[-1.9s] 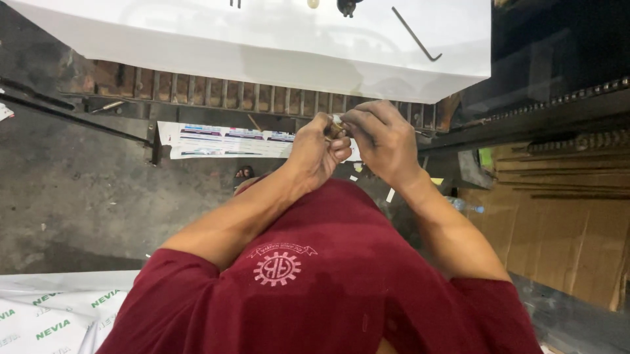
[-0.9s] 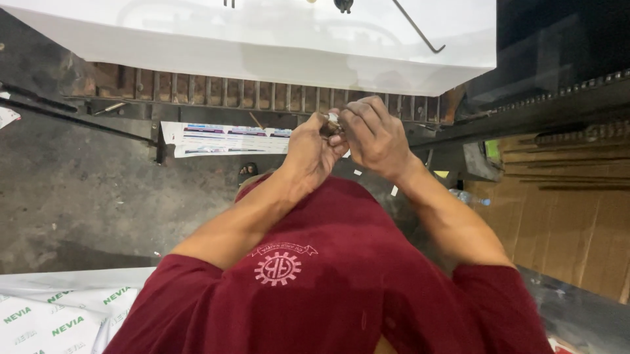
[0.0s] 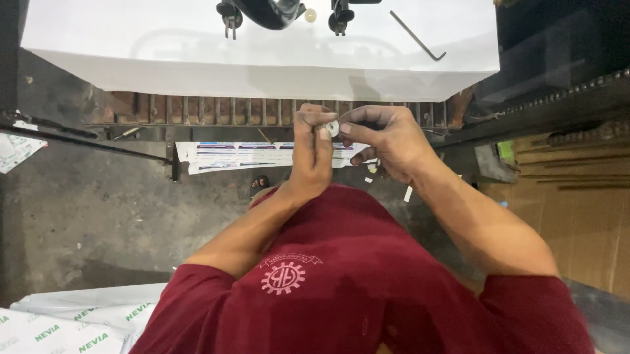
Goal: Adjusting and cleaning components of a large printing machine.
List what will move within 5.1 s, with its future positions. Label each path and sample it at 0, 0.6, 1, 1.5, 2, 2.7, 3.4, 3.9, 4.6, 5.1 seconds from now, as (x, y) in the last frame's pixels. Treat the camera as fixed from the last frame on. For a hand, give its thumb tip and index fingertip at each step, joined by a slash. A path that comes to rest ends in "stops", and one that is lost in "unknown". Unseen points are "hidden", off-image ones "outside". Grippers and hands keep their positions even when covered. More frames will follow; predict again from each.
small brass fitting with white rubber cap: (332, 128) (344, 139) (339, 159) (335, 175) (339, 176) (342, 165) (336, 118) (350, 121) (366, 124) (355, 122)
left hand: (323, 130)/(329, 117) (338, 144)/(338, 124) (335, 153)/(337, 134) (334, 179)/(315, 178) (342, 185)/(320, 189) (340, 169)/(350, 153) (324, 117)/(338, 117) (342, 121)/(357, 117) (357, 120)/(370, 119) (345, 120)/(360, 121)
right hand: (344, 126)/(340, 125) (351, 136)/(347, 128) (347, 146)/(351, 142) (347, 160)/(351, 155) (348, 166)/(346, 163) (352, 160)/(349, 155) (354, 122)/(350, 109) (363, 126)/(359, 114) (378, 126)/(378, 118) (383, 124)/(381, 118)

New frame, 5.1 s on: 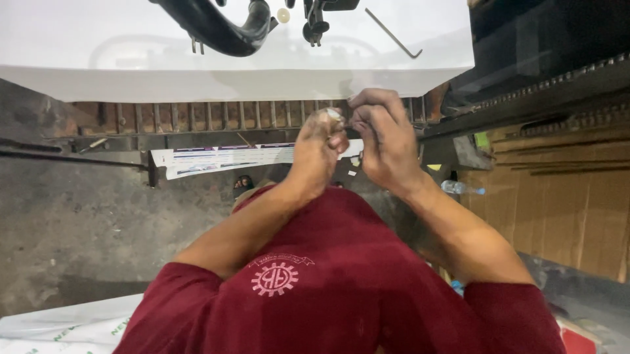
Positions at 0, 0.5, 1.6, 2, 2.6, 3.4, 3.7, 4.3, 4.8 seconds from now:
small brass fitting with white rubber cap: (334, 118) (340, 121) (342, 125) (338, 121) (340, 122) (343, 130) (347, 131) (347, 127) (347, 121)
left hand: (323, 117)/(339, 117) (328, 120)/(343, 115) (333, 121)/(342, 127) (329, 122)/(341, 121) (329, 121)/(342, 119) (336, 120)/(348, 125) (342, 125)/(351, 131) (339, 118)/(352, 121) (339, 111)/(356, 112)
right hand: (361, 120)/(358, 114) (362, 124)/(354, 118) (354, 125)/(349, 117) (349, 121)/(349, 117) (349, 125)/(353, 123) (360, 126)/(356, 118) stops

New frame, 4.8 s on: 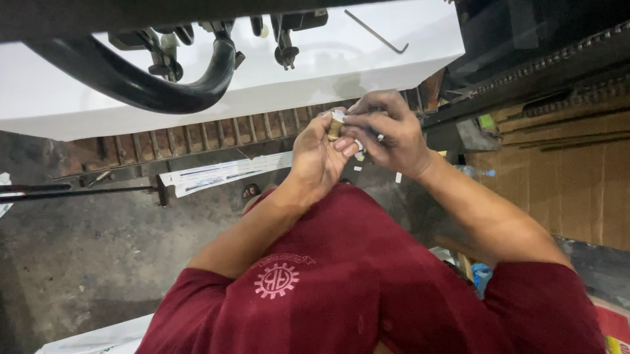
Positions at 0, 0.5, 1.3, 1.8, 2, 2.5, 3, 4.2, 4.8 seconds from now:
small brass fitting with white rubber cap: (336, 124) (343, 127) (343, 132) (347, 139) (344, 139) (347, 138) (340, 137) (337, 131) (352, 146)
left hand: (326, 115)/(344, 113) (332, 116)/(349, 118) (338, 119)/(349, 127) (340, 125)/(357, 128) (339, 124)/(352, 131) (344, 127)/(355, 138) (334, 111)/(346, 134) (330, 114)/(337, 128) (361, 148)/(351, 126)
right hand: (352, 131)/(348, 121) (357, 124)/(356, 119) (356, 121)/(360, 120) (362, 132)/(363, 125) (366, 135)/(362, 130) (361, 137)/(361, 127) (355, 126)/(358, 118) (367, 132)/(359, 129) (366, 155)/(371, 147)

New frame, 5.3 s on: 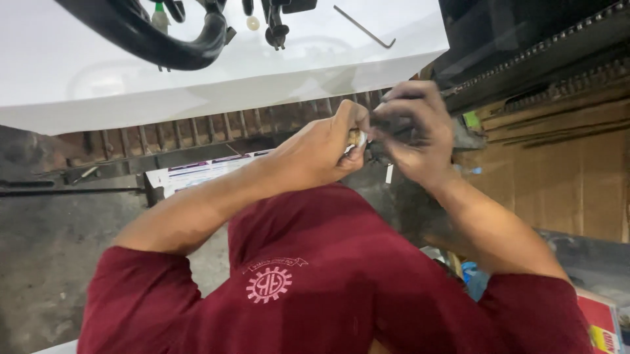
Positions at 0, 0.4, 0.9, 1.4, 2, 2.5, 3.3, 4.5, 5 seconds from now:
small brass fitting with white rubber cap: (355, 139) (357, 144) (360, 157) (355, 172) (355, 162) (355, 167) (354, 177) (359, 120) (334, 108)
left hand: (360, 154)/(360, 122) (358, 153)/(359, 126) (366, 169)/(364, 143) (356, 178)/(356, 151) (354, 176)/(353, 146) (361, 185)/(359, 159) (356, 190)/(353, 160) (357, 117)/(353, 106) (324, 92)/(348, 104)
right hand: (373, 132)/(379, 118) (383, 142)/(370, 138) (386, 148)/(373, 147) (378, 159)/(366, 155) (374, 155)/(364, 146) (381, 163)/(365, 158) (376, 169)/(364, 164) (378, 128)/(383, 114) (374, 113)/(372, 98)

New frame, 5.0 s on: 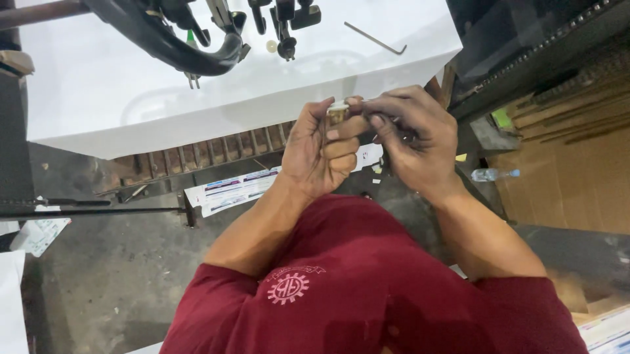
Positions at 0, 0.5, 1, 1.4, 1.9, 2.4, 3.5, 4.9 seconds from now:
small brass fitting with white rubber cap: (337, 114) (353, 124) (370, 129) (373, 127) (374, 125) (379, 130) (379, 140) (366, 151)
left hand: (327, 101)/(349, 109) (346, 107)/(363, 131) (367, 111)/(376, 136) (370, 109)/(376, 130) (362, 117)/(377, 113) (379, 134)/(374, 117) (386, 164)/(375, 122) (375, 171)/(359, 144)
right hand: (374, 115)/(370, 101) (369, 120)/(367, 109) (385, 125)/(388, 116) (393, 123)/(391, 118) (388, 126)/(391, 117) (390, 131)/(395, 120) (392, 130)/(393, 124) (378, 145)/(381, 139)

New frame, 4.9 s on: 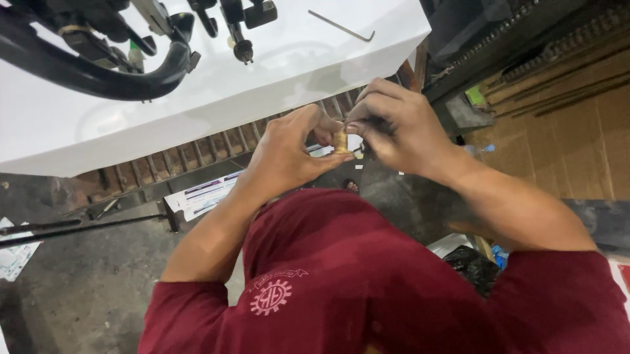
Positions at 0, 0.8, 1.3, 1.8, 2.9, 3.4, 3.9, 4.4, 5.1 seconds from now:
small brass fitting with white rubber cap: (341, 139) (328, 123) (324, 121) (316, 124) (262, 162) (248, 172) (238, 174) (251, 170) (249, 169)
left hand: (351, 159)/(332, 132) (336, 148)/(320, 109) (329, 142)/(318, 105) (325, 144)/(313, 104) (277, 171)/(247, 158) (261, 181)/(241, 177) (257, 177)/(244, 180) (251, 181)/(225, 178) (251, 180)/(234, 166)
right hand: (352, 131)/(354, 125) (362, 118)/(350, 103) (341, 112)/(339, 101) (328, 116)/(331, 106) (271, 144)/(263, 144) (255, 154)/(251, 154) (244, 159)/(240, 155) (252, 152)/(246, 156) (252, 154)/(246, 154)

